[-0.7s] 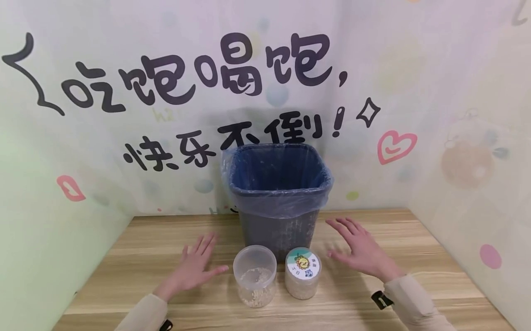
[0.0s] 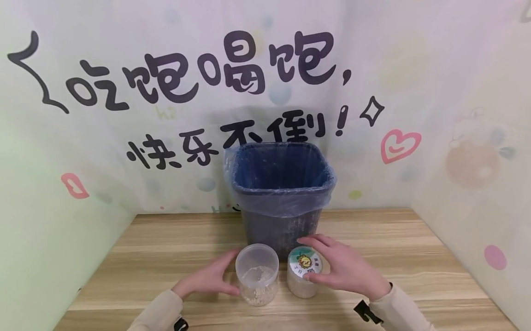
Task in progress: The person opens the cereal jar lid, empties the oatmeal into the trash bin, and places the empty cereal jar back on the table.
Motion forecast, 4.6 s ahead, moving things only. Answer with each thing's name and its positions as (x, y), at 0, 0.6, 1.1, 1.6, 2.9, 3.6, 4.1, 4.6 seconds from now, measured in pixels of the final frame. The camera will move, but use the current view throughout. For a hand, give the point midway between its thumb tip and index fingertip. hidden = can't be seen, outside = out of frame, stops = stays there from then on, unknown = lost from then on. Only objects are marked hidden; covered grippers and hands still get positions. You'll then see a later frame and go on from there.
clear plastic cereal jar: (258, 279) (258, 280) (254, 280) (255, 284) (259, 268) (259, 274) (259, 265) (260, 264)
translucent round jar lid: (257, 265) (257, 264) (260, 268) (268, 276) (277, 262) stops
left hand: (243, 270) (252, 272) (248, 272) (254, 276) (262, 264) stops
right hand: (301, 258) (291, 267) (285, 268) (267, 274) (268, 263) (273, 266) (275, 245) (271, 247)

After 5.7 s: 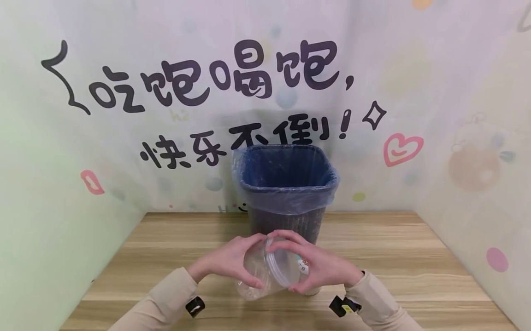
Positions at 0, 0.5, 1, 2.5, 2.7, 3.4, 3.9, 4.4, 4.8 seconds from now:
clear plastic cereal jar: (261, 273) (258, 279) (265, 260) (242, 254) (240, 257) (233, 264) (233, 264) (230, 271) (229, 275)
translucent round jar lid: (282, 263) (281, 268) (283, 255) (333, 249) (337, 245) (334, 254) stops
left hand: (268, 262) (263, 266) (268, 257) (242, 250) (239, 253) (233, 259) (233, 260) (229, 266) (227, 269)
right hand: (279, 270) (280, 278) (275, 253) (327, 251) (333, 247) (326, 255) (327, 239) (340, 185) (332, 161)

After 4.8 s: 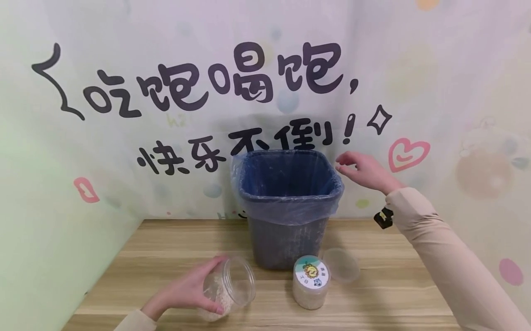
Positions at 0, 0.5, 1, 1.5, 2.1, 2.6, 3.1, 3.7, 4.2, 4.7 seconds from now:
clear plastic cereal jar: (227, 288) (223, 289) (209, 254) (205, 209) (215, 157) (244, 151) (243, 151) (240, 151) (243, 151) (238, 151)
left hand: (226, 281) (223, 282) (207, 250) (202, 210) (212, 157) (242, 148) stops
right hand: (336, 167) (326, 172) stops

